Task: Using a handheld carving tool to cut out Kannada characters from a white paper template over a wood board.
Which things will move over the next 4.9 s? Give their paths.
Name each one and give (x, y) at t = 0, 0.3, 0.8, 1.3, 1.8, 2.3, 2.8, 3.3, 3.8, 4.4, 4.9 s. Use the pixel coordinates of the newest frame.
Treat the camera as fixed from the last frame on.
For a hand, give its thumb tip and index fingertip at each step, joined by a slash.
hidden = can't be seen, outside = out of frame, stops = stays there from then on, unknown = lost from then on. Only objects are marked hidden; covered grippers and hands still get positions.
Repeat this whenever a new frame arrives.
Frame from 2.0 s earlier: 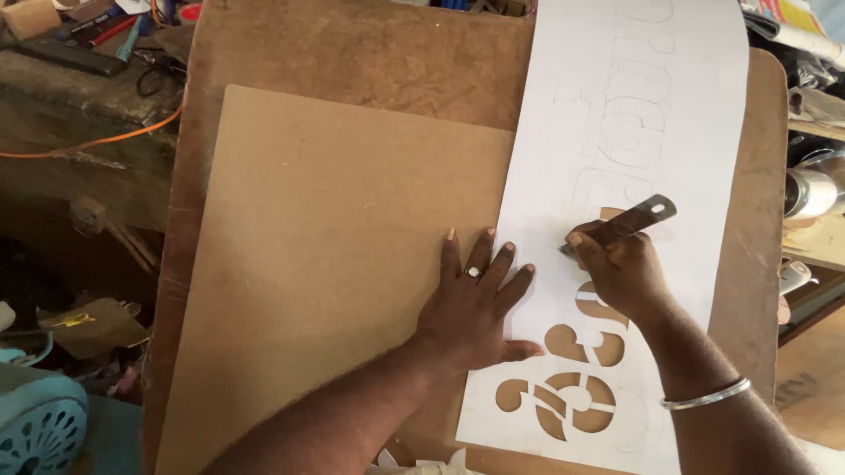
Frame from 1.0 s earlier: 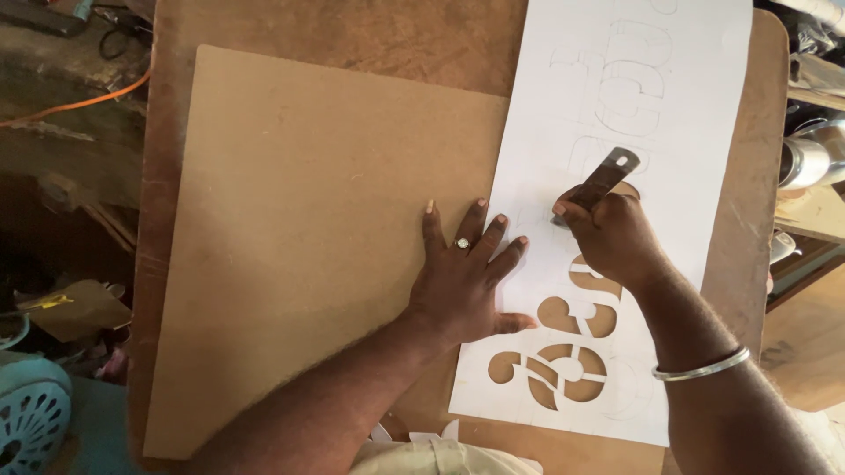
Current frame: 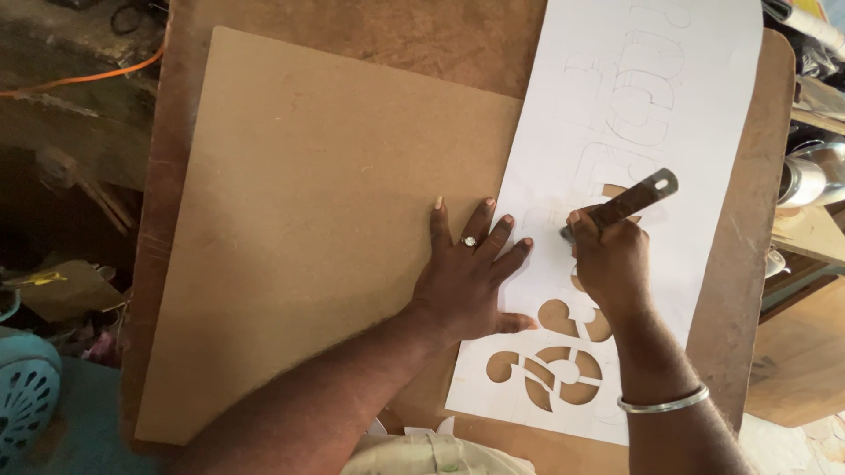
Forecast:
metal carving blade: (622, 205) (622, 211) (626, 218) (624, 230) (624, 239) (622, 253) (618, 265) (614, 270) (629, 303) (664, 285) (660, 214)
left hand: (533, 328)/(523, 242) (530, 327)/(521, 243) (530, 328)/(522, 243) (527, 328)/(521, 244) (529, 328)/(523, 243) (527, 330)/(522, 244) (526, 331)/(521, 244) (528, 332)/(522, 245) (531, 316)/(525, 243) (556, 267)/(555, 209) (553, 263)/(554, 211)
right hand: (577, 215)/(574, 225) (577, 219)/(573, 231) (578, 224)/(570, 242) (577, 233)/(570, 247) (574, 243)/(568, 262) (574, 255)/(565, 270) (571, 267)/(564, 277) (568, 273)/(565, 282) (582, 283)/(569, 297) (613, 264)/(601, 269) (609, 210)/(598, 223)

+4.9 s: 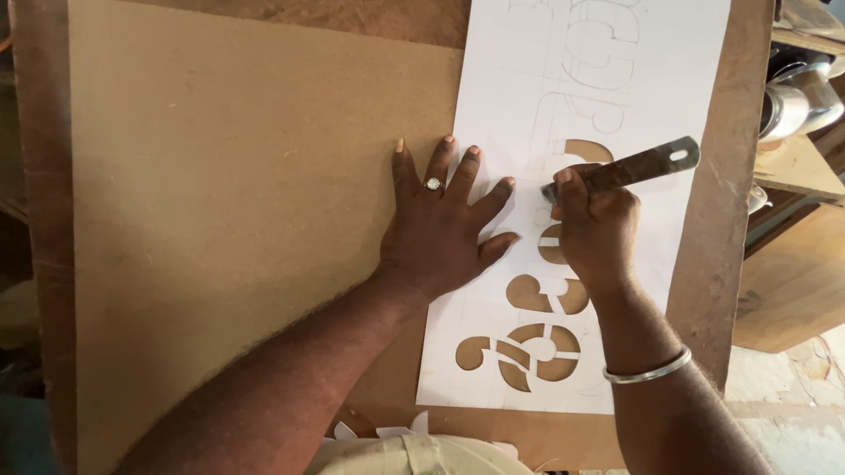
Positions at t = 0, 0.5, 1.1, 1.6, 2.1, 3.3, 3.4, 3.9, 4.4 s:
metal carving blade: (623, 172) (618, 157) (613, 162) (611, 171) (610, 181) (601, 219) (599, 223) (598, 234) (596, 239)
right hand: (568, 173)/(558, 187) (565, 166)/(556, 184) (560, 174)/(550, 193) (558, 184)/(548, 204) (556, 194)/(545, 208) (548, 225)/(540, 240) (547, 230)/(539, 248) (548, 243)/(539, 261) (545, 248)/(537, 270)

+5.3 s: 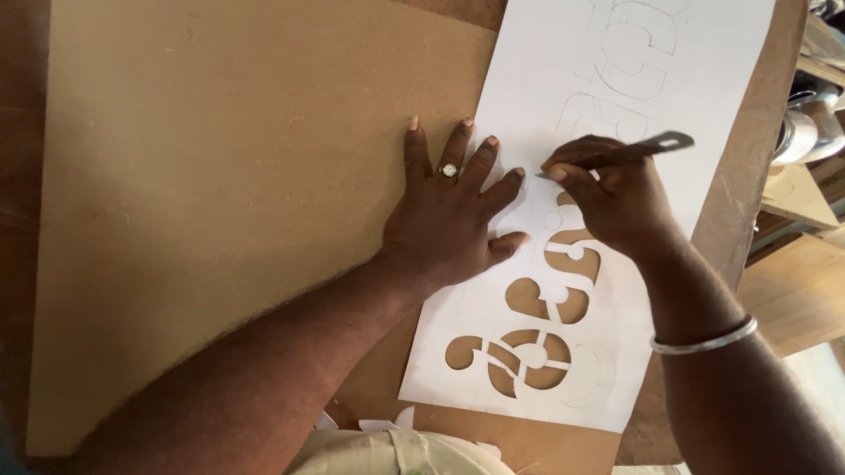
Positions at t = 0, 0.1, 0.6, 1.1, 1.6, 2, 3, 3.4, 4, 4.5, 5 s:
metal carving blade: (618, 156) (615, 149) (611, 147) (589, 136) (586, 133) (592, 128) (619, 140) (622, 146) (630, 156) (632, 165) (641, 190)
right hand: (554, 168)/(554, 167) (551, 165)/(552, 165) (546, 165)/(549, 169) (545, 160)/(544, 165) (547, 161)/(547, 165) (548, 160)/(551, 165) (564, 168)/(566, 173) (563, 168)/(565, 183) (569, 173)/(570, 185) (572, 180)/(568, 189) (570, 187)/(564, 194)

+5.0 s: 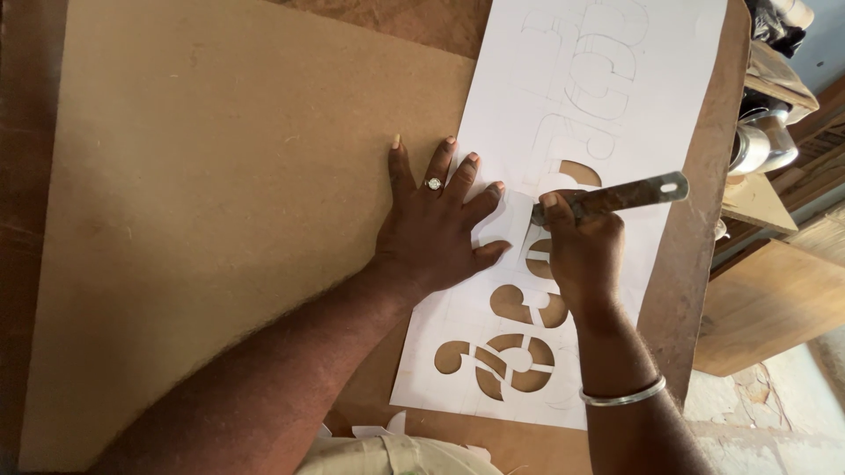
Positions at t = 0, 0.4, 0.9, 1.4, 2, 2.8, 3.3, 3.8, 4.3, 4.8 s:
metal carving blade: (613, 198) (615, 207) (596, 174) (597, 177) (634, 229) (596, 240) (555, 204) (551, 200) (550, 199) (525, 188)
white paper stencil sheet: (576, 133) (576, 133) (576, 133) (576, 133) (576, 133) (552, 171) (543, 161) stops
long white paper cutout strip: hidden hidden hidden (509, 220) (526, 233) (478, 215) stops
left hand: (503, 249)/(494, 186) (505, 249)/(496, 186) (505, 248)/(502, 192) (504, 248)/(501, 193) (506, 248)/(501, 192) (494, 229)/(503, 167) (497, 204)/(506, 152) stops
right hand: (549, 197)/(544, 204) (552, 201)/(545, 206) (528, 199)/(531, 205) (527, 201)/(529, 209) (552, 226)/(552, 223) (535, 247)/(525, 243) (498, 226)/(501, 227) (496, 223)/(499, 224) (495, 223)/(498, 223) (488, 221)/(490, 219)

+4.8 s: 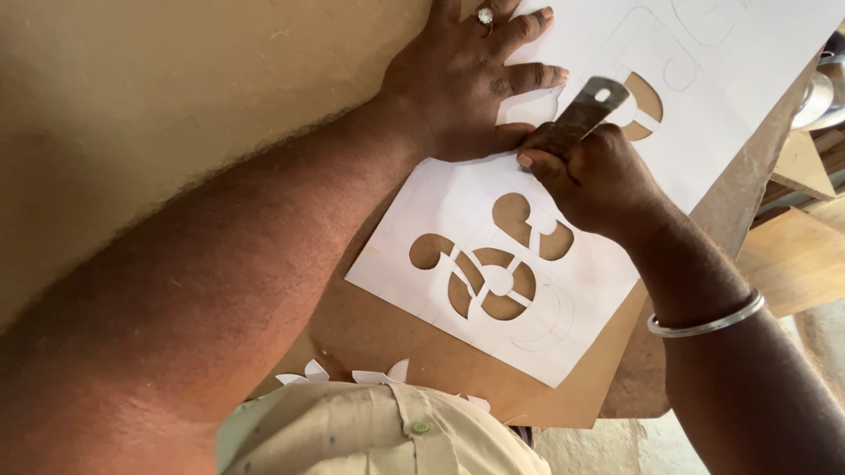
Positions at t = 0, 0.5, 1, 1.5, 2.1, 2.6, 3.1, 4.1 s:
metal carving blade: (577, 121) (577, 129) (580, 135) (687, 137) (690, 124) (664, 178) (600, 227) (748, 326)
long white paper cutout strip: (571, 120) (571, 120) (571, 120) (571, 120) (571, 120) (571, 120) (541, 174) (354, 371)
right hand: (524, 157)/(525, 156) (524, 165)/(525, 166) (529, 172)/(536, 173) (601, 144)/(589, 151) (610, 121)/(592, 134) (629, 135)/(634, 104) (571, 167)/(566, 141) (720, 281)/(701, 255)

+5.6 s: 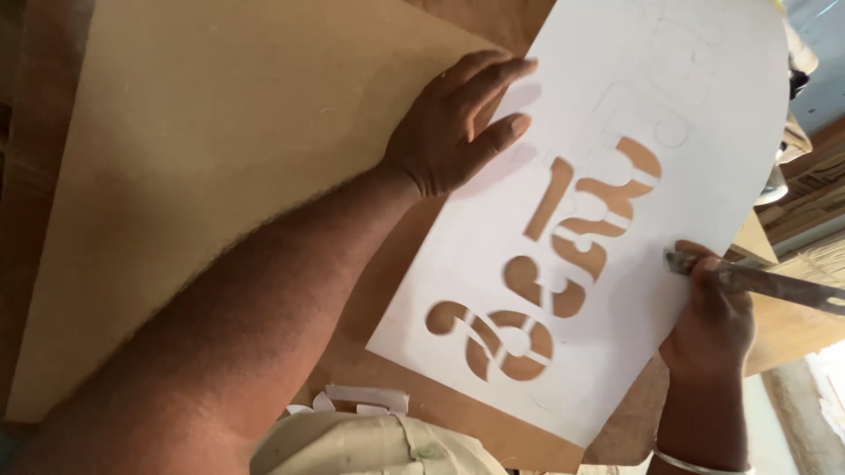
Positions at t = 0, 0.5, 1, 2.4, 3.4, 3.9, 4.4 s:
metal carving blade: (755, 280) (710, 300) (729, 298) (647, 154) (635, 170) (626, 182) (621, 192)
white paper stencil sheet: (627, 158) (610, 167) (617, 178) (589, 181) stops
left hand: (527, 123)/(529, 59) (531, 162)/(528, 110) (523, 228)/(538, 153) (524, 233)/(536, 153) (523, 236)/(536, 156) stops
right hand: (709, 258)/(682, 253) (658, 286)/(637, 281) (673, 289)/(656, 289) (588, 156)/(578, 164) (575, 177)/(563, 191) (567, 187)/(558, 202) (563, 199)/(555, 211)

